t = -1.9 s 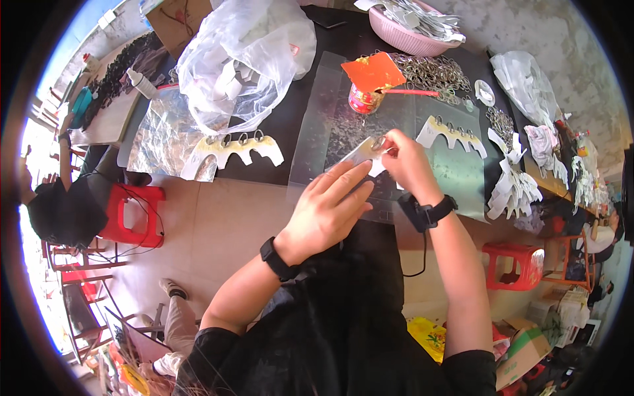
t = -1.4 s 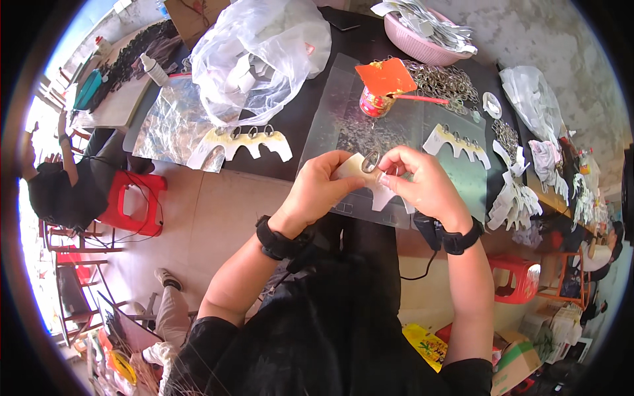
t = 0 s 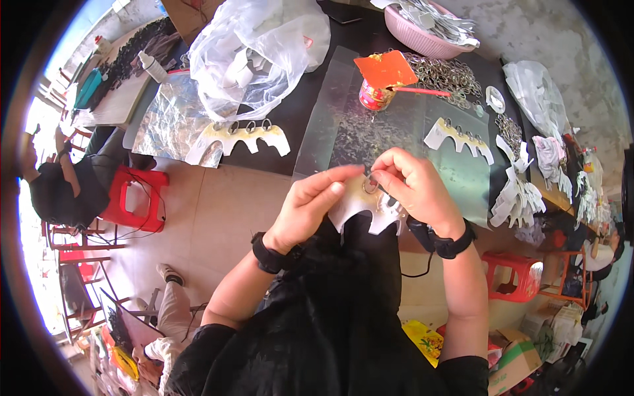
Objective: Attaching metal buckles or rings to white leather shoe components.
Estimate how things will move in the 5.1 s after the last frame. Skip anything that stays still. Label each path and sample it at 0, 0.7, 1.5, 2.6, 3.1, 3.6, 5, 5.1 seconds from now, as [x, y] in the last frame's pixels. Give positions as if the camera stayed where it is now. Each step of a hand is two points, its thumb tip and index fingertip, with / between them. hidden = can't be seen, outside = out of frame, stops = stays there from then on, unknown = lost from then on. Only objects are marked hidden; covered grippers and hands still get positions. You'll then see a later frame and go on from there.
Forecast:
white scalloped leather piece with metal rings: [376, 203] [365, 194] [361, 199] [378, 179] [374, 172] [376, 174] [370, 161] [371, 161]
left hand: [345, 189]/[358, 171] [365, 176]/[361, 154] [361, 166]/[356, 167] [373, 162]/[368, 163] [379, 176]/[373, 170] [377, 175]/[370, 169] [364, 182]/[355, 181] [364, 183]/[355, 182]
right hand: [375, 175]/[378, 173] [374, 179]/[368, 155] [376, 174]/[373, 170] [379, 181]/[377, 180] [399, 171]/[411, 148] [386, 177]/[396, 169] [373, 181]/[384, 171] [374, 181]/[384, 171]

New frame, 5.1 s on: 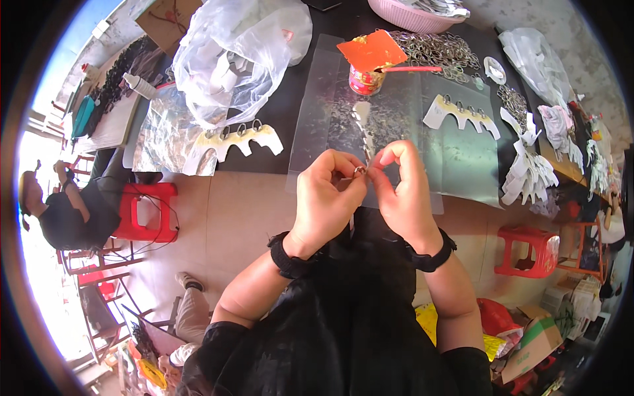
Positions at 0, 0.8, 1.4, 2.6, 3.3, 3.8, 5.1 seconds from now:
white scalloped leather piece with metal rings: [367, 150] [381, 178] [385, 185] [399, 199] [398, 203] [397, 203] [391, 203]
left hand: [361, 174]/[352, 174] [367, 176]/[362, 147] [372, 171]/[369, 170] [388, 179]/[390, 179] [385, 180]/[382, 179] [388, 185]/[371, 164] [382, 182]/[365, 172]
right hand: [372, 170]/[381, 160] [391, 173]/[392, 173] [396, 168]/[393, 171] [406, 187]/[405, 187] [406, 193]/[406, 192] [407, 197]/[410, 198] [403, 196]/[405, 195]

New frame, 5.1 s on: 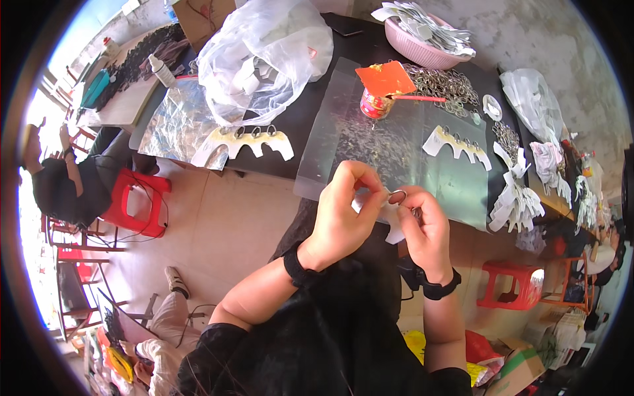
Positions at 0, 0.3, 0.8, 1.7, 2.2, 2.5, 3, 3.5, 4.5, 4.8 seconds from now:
white scalloped leather piece with metal rings: [390, 214] [386, 214] [381, 217] [379, 223] [382, 217] [380, 221] [394, 183] [362, 189] [383, 187] [385, 183]
left hand: [383, 194]/[370, 182] [374, 199]/[360, 154] [366, 202]/[361, 169] [375, 200]/[363, 181] [375, 199]/[373, 176] [375, 205]/[374, 182] [361, 169]/[343, 139] [363, 175]/[367, 152] [380, 183]/[380, 177] [380, 183]/[381, 180]
right hand: [401, 209]/[403, 208] [398, 209]/[402, 209] [396, 213]/[398, 212] [398, 212]/[402, 213] [398, 211]/[403, 211] [395, 215]/[399, 214] [404, 191]/[401, 188] [404, 202]/[418, 169] [397, 186]/[394, 171] [396, 187]/[393, 167]

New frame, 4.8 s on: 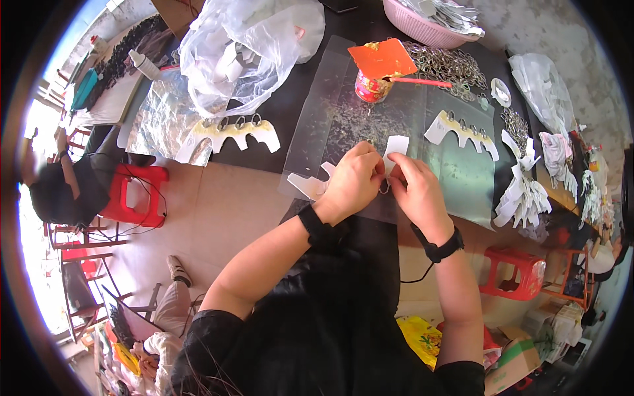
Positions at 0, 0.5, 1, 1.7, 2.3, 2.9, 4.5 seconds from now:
left hand: [377, 173]/[377, 171] [376, 173]/[381, 157] [375, 170]/[374, 156] [376, 171]/[382, 165] [374, 172]/[380, 168] [373, 173]/[379, 168] [382, 174]/[385, 170]
right hand: [394, 178]/[390, 157] [397, 175]/[393, 154] [395, 174]/[402, 162] [395, 173]/[404, 162] [388, 177]/[392, 169] [392, 177]/[391, 171] [398, 177]/[401, 171]

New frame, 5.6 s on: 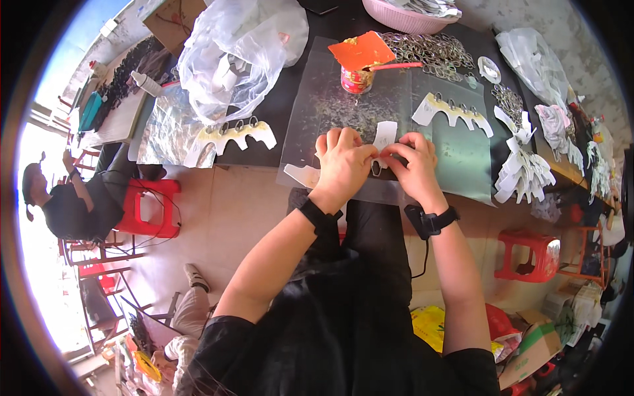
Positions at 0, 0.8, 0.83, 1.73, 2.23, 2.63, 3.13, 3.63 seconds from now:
white scalloped leather piece with metal rings: [378, 158] [381, 156] [381, 154] [360, 194] [364, 179] [366, 182] [363, 190] [369, 200]
left hand: [367, 158]/[374, 155] [373, 155]/[376, 140] [375, 154]/[376, 135] [346, 172]/[373, 154] [363, 161]/[366, 142] [328, 173]/[352, 154] [354, 168]/[358, 152] [345, 184]/[344, 154]
right hand: [386, 160]/[385, 157] [394, 150]/[404, 128] [395, 149]/[405, 126] [390, 162]/[389, 116] [366, 180]/[370, 132] [372, 174]/[374, 139] [365, 182]/[361, 148] [376, 191]/[366, 156]

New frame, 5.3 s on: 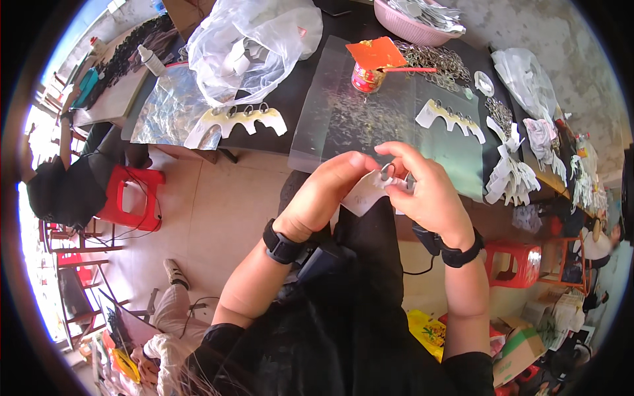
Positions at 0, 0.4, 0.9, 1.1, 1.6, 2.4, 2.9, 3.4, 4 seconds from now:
white scalloped leather piece with metal rings: [378, 188] [379, 193] [386, 188] [386, 194] [386, 182] [365, 177] [368, 174] [374, 172] [374, 178]
left hand: [367, 163]/[379, 167] [365, 160]/[370, 169] [374, 172]/[374, 176] [382, 191]/[377, 180] [305, 140]/[344, 144] [376, 180]/[368, 169] [372, 176]/[366, 163] [353, 181]/[374, 154] [375, 188]/[371, 161]
right hand: [390, 187]/[379, 152] [388, 189]/[381, 151] [387, 189]/[379, 152] [395, 193]/[383, 150] [403, 174]/[397, 156] [398, 163]/[393, 138] [393, 188]/[394, 155] [395, 180]/[393, 150] [394, 183]/[386, 155]

